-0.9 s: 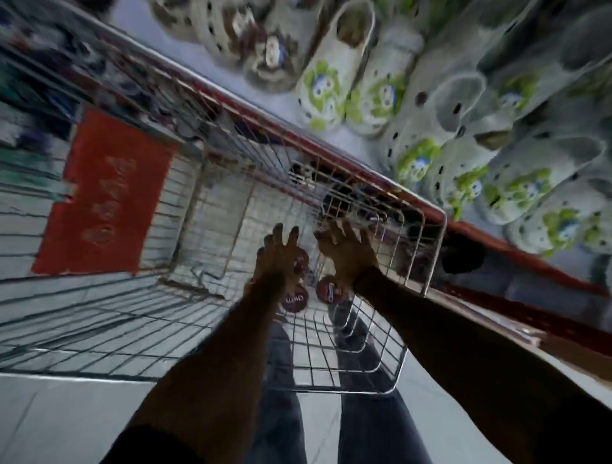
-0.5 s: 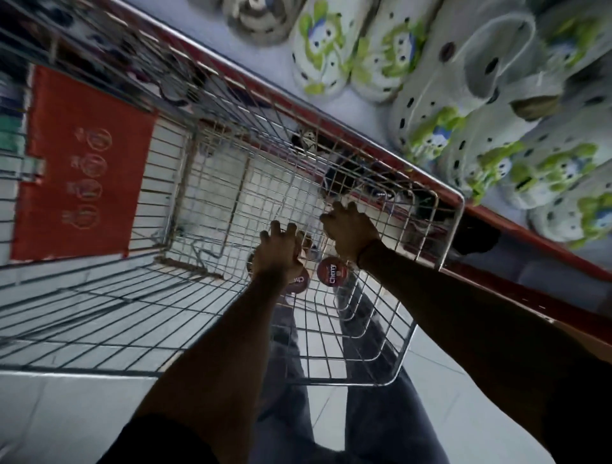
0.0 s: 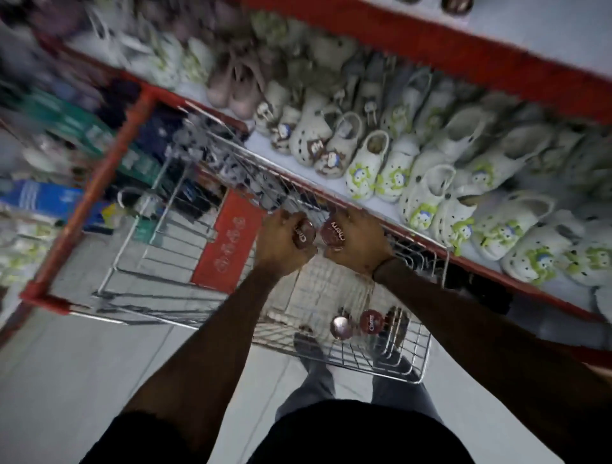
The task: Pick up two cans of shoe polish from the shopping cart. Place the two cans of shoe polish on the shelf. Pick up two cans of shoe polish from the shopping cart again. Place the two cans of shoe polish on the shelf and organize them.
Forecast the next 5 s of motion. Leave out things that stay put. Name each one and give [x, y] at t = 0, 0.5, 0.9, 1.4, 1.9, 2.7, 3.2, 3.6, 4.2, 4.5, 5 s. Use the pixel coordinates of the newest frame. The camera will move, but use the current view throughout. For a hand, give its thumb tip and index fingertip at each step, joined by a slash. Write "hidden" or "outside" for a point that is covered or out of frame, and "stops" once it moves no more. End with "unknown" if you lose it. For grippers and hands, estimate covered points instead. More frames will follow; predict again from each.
round maroon shoe polish tin: [303, 233] [417, 84] [585, 6] outside outside outside outside outside outside outside outside
round maroon shoe polish tin: [334, 232] [503, 107] outside outside outside outside outside outside outside outside outside
round maroon shoe polish tin: [341, 327] [341, 327] [341, 327] [341, 327] [341, 327] [345, 325] [337, 301] [335, 179] outside [607, 1] [593, 7]
round maroon shoe polish tin: [371, 322] [371, 322] [371, 322] [371, 322] [371, 322] [364, 307] [360, 297] [384, 171] outside outside outside
left hand: [311, 246]/[302, 217] [428, 118]/[422, 47] [593, 31]/[569, 5] outside outside [355, 328]/[347, 310] [345, 314]/[331, 282] [358, 200]/[339, 163] [605, 45]/[572, 25] [596, 25]/[580, 19] outside
right hand: [326, 250]/[336, 220] [478, 129]/[532, 90] outside outside outside [364, 319]/[355, 305] [353, 302]/[359, 278] [367, 188]/[398, 151] outside outside outside

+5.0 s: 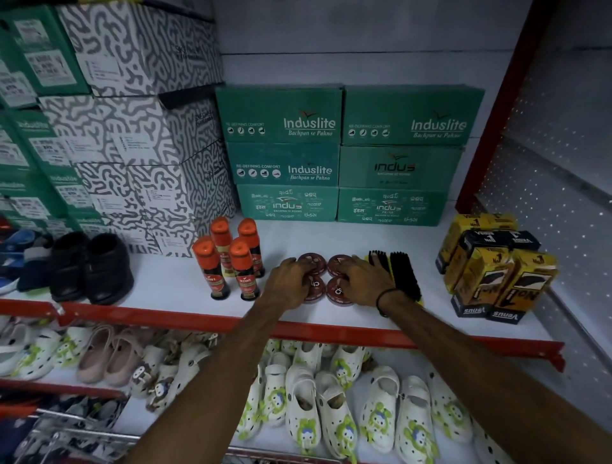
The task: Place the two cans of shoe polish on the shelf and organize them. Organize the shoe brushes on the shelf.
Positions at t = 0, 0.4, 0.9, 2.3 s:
yellow shoe brush with black bristles: [380, 265] [380, 265] [380, 265] [376, 277]
left hand: [303, 280]/[315, 263] [301, 282]/[310, 265] [301, 281]/[309, 265] [378, 305]/[378, 268]
right hand: [340, 280]/[334, 265] [338, 282]/[330, 267] [336, 283]/[329, 268] [418, 307]/[401, 273]

